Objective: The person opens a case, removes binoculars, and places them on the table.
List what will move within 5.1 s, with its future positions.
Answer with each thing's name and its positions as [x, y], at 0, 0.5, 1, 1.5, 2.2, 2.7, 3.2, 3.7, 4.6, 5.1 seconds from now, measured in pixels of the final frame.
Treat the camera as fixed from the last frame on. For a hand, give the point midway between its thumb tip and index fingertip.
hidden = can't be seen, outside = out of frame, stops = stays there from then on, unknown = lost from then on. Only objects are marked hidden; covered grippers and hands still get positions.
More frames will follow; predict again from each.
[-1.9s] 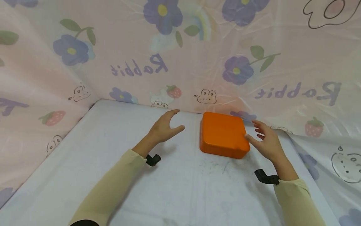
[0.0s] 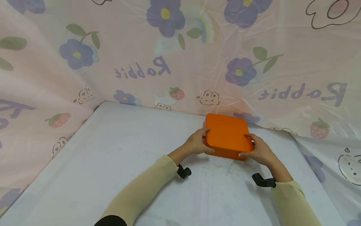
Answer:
orange square case lid: [228, 132] [228, 132] [228, 132] [228, 132] [228, 132] [228, 131] [229, 131] [229, 130] [227, 126] [222, 123]
left hand: [214, 140] [213, 139] [214, 139] [214, 139] [214, 139] [214, 139] [214, 138] [215, 137] [212, 135] [205, 131]
right hand: [244, 144] [244, 145] [244, 145] [245, 144] [245, 144] [246, 144] [246, 143] [247, 141] [246, 139] [240, 134]

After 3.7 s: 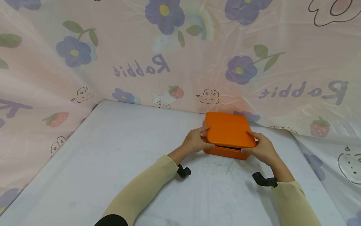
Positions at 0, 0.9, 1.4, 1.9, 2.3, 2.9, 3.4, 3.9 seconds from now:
orange square case lid: [229, 129] [227, 125] [222, 122] [214, 117] [208, 116] [197, 112] [185, 112] [178, 115]
left hand: [215, 136] [212, 134] [205, 130] [197, 125] [191, 125] [179, 120] [168, 119] [161, 123]
right hand: [247, 140] [246, 138] [240, 134] [233, 130] [227, 129] [216, 125] [205, 124] [196, 127]

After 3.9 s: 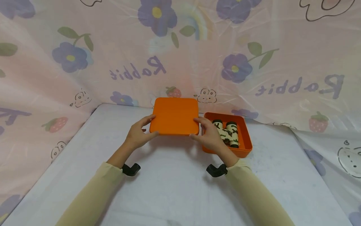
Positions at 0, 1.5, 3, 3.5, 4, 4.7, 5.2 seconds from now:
orange square case lid: [175, 116] [168, 129] [167, 134] stops
left hand: [158, 124] [151, 136] [151, 141] [152, 141] [153, 137] [172, 129] [196, 131]
right hand: [194, 127] [184, 139] [183, 145] [183, 145] [184, 143] [201, 145] [219, 135]

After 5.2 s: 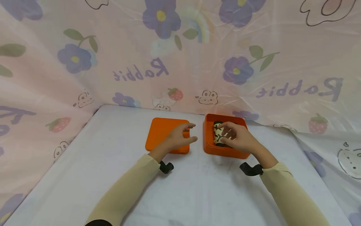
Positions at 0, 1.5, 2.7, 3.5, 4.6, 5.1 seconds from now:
left hand: [197, 132] [209, 132] stops
right hand: [221, 135] [227, 138] [227, 137] [229, 132] [229, 131] [229, 136]

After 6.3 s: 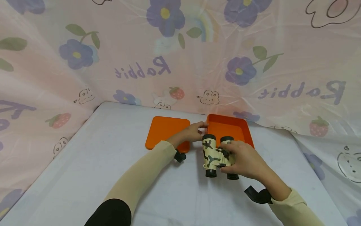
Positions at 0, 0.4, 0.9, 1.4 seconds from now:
camouflage binoculars: [219, 156] [216, 166] [212, 173] [207, 175]
right hand: [221, 160] [218, 171] [214, 177] [209, 179]

